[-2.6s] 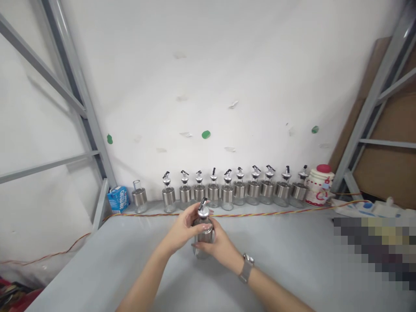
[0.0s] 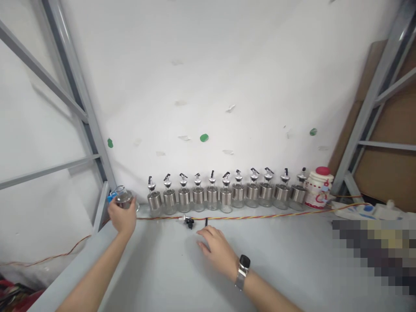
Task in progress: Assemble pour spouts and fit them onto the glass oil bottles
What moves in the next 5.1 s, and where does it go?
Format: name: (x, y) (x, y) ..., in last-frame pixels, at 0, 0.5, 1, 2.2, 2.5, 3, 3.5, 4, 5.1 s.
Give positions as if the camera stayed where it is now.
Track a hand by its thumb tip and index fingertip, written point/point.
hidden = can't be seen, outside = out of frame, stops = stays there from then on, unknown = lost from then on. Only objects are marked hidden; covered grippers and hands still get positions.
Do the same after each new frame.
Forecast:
open steel-sleeved glass oil bottle: (125, 201) (158, 222) (163, 222) stops
black spout stopper: (190, 223) (190, 223) hidden (209, 223) (211, 221) (212, 223) (206, 226) (203, 230) (205, 230)
chrome spout cap: (185, 218) (185, 218) hidden hidden hidden hidden (196, 226) (197, 232) (201, 223)
left hand: (137, 198)/(119, 196) (164, 223)/(154, 211) (187, 229)/(197, 219) (201, 218)/(203, 217) (192, 220)/(191, 217) (187, 217)/(192, 217) (196, 222)/(198, 216) (200, 225)/(206, 229) (198, 229)/(201, 216)
right hand: (202, 242)/(197, 233) (213, 231)/(206, 223) (211, 233)/(205, 228) (210, 220)/(208, 217) (213, 217)/(212, 217) (212, 219)/(211, 217) (208, 227)/(207, 223) (206, 234)/(204, 231) (204, 234)/(208, 228)

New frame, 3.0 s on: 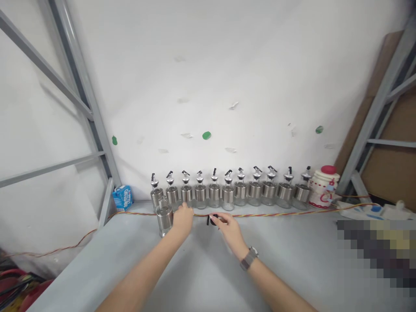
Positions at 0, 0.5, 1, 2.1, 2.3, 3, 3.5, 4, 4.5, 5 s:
black spout stopper: (213, 220) (207, 223) (205, 227) (206, 227) (206, 226) (206, 226) (205, 230) (203, 225) (194, 218) (196, 222)
left hand: (189, 214)/(193, 214) (197, 219)/(199, 213) (201, 221)/(207, 226) (200, 225)/(202, 213) (200, 225)/(204, 215) (206, 230)/(208, 216) (201, 228)/(207, 220) (208, 228)/(209, 214) (200, 219)/(200, 213) (203, 223)/(204, 221)
right hand: (213, 216)/(212, 214) (210, 224)/(208, 220) (208, 231)/(206, 228) (205, 231)/(209, 225) (205, 230)/(207, 227) (211, 231)/(205, 233) (204, 233)/(205, 237) (209, 229)/(205, 234) (214, 215)/(211, 215) (215, 214)/(213, 216)

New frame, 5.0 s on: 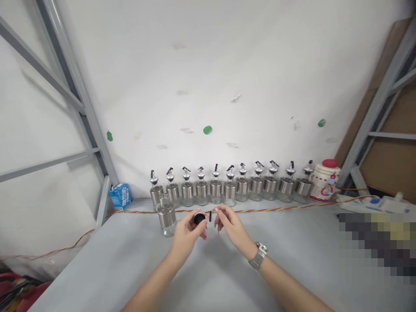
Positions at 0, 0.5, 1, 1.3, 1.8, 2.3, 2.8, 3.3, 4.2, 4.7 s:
black spout stopper: (200, 219) (199, 217) (201, 218) (210, 226) (209, 234) (202, 222) (206, 225) (210, 231) (214, 207) (217, 204)
chrome spout cap: hidden hidden hidden hidden hidden (207, 224) (207, 232) (211, 223) (218, 211) (220, 209)
left hand: (207, 220)/(207, 218) (197, 211)/(206, 213) (205, 218)/(209, 217) (209, 229)/(212, 215) (207, 226)/(213, 229) (203, 219)/(210, 223) (207, 220)/(210, 219) (209, 224)/(214, 229) (196, 217)/(198, 213) (195, 220)/(200, 218)
right hand: (219, 210)/(216, 212) (220, 209)/(215, 218) (217, 216)/(213, 229) (214, 219)/(211, 231) (212, 225)/(211, 242) (215, 217)/(215, 240) (213, 219)/(211, 233) (211, 219)/(212, 232) (223, 208)/(221, 221) (223, 207)/(222, 219)

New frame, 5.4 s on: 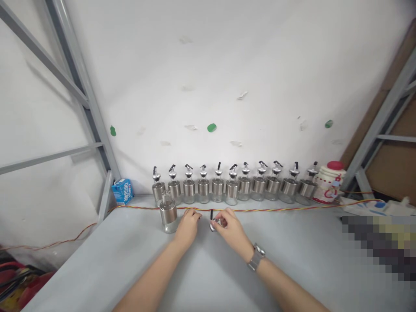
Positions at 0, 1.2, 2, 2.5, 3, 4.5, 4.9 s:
black spout stopper: (219, 223) (212, 234) (213, 234) (213, 234) (213, 235) (202, 222) (199, 222)
chrome spout cap: (214, 225) (211, 227) (211, 227) (211, 227) (211, 229) (201, 217) (198, 217)
tiny dark spout insert: (199, 217) (206, 216) (207, 218) (207, 219) hidden hidden hidden
left hand: (197, 218)/(203, 217) (205, 215)/(207, 213) (207, 216)/(209, 214) (206, 218)/(209, 216) (208, 220)/(209, 218) (200, 208)/(206, 214) (197, 207)/(203, 214)
right hand: (214, 222)/(216, 222) (208, 221)/(208, 228) (208, 222)/(208, 230) (209, 222)/(210, 231) (208, 224)/(209, 233) (217, 218)/(212, 213) (223, 227)/(209, 228)

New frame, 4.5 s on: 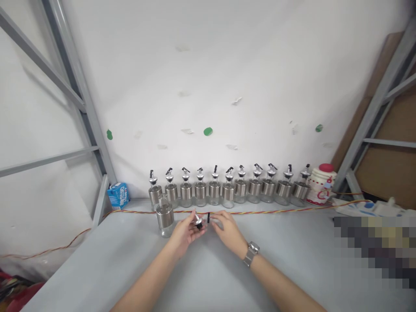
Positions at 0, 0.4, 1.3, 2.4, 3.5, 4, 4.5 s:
black spout stopper: (199, 225) (196, 226) (193, 225) hidden hidden hidden (202, 234)
chrome spout cap: (198, 220) (195, 221) (192, 220) (190, 220) (205, 225) (206, 229) (204, 229)
black spout lever: (209, 218) (207, 218) (210, 219) (203, 224) (210, 222) (210, 227) (214, 229)
left hand: (197, 212)/(203, 217) (194, 210)/(200, 218) (191, 210)/(199, 218) (204, 217)/(202, 226) (213, 226)/(212, 232) (215, 234)/(212, 239) (215, 236)/(211, 234)
right hand: (214, 222)/(209, 217) (220, 230)/(206, 231) (214, 222)/(215, 222) (206, 229)/(206, 219) (213, 219)/(210, 217) (210, 221)/(212, 224) (215, 219)/(221, 228)

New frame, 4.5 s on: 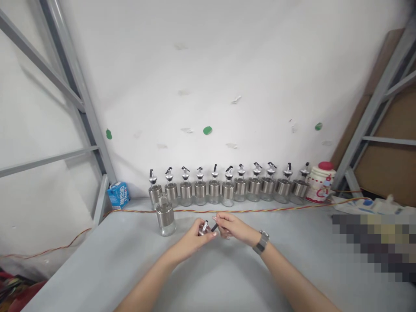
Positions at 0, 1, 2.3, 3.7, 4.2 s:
black spout lever: (214, 227) (209, 231) stops
right hand: (215, 218)/(221, 226) (211, 222)/(218, 231) stops

